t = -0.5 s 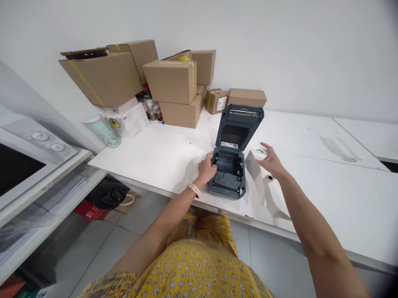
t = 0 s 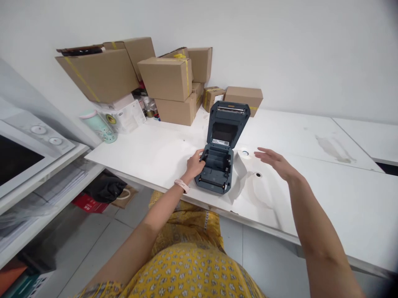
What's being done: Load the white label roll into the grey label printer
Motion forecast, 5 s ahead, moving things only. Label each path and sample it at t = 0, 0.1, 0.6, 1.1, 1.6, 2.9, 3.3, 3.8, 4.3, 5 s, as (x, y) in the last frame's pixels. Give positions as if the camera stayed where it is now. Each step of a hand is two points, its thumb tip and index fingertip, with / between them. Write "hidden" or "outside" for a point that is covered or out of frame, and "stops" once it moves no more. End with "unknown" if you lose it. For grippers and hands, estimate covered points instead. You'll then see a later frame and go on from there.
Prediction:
grey label printer: (221, 152) (221, 152) (221, 152) (221, 152) (221, 152) (221, 152) (221, 152) (221, 152) (221, 151) (219, 167)
small white label roll: (257, 178) (257, 178) (254, 181) (233, 172) (214, 164) (213, 167) (214, 168) (213, 166) (213, 167) hidden
left hand: (201, 163)/(205, 151) (202, 163)/(204, 151) (202, 164)/(204, 151) (202, 163)/(205, 151) (203, 163)/(205, 151) (205, 163)/(205, 149) (207, 163)/(205, 149) (211, 175)/(201, 158) (210, 188)/(197, 166) (208, 185)/(196, 167)
right hand: (260, 157)/(257, 150) (267, 171)/(261, 164) (252, 183)/(253, 178) unknown

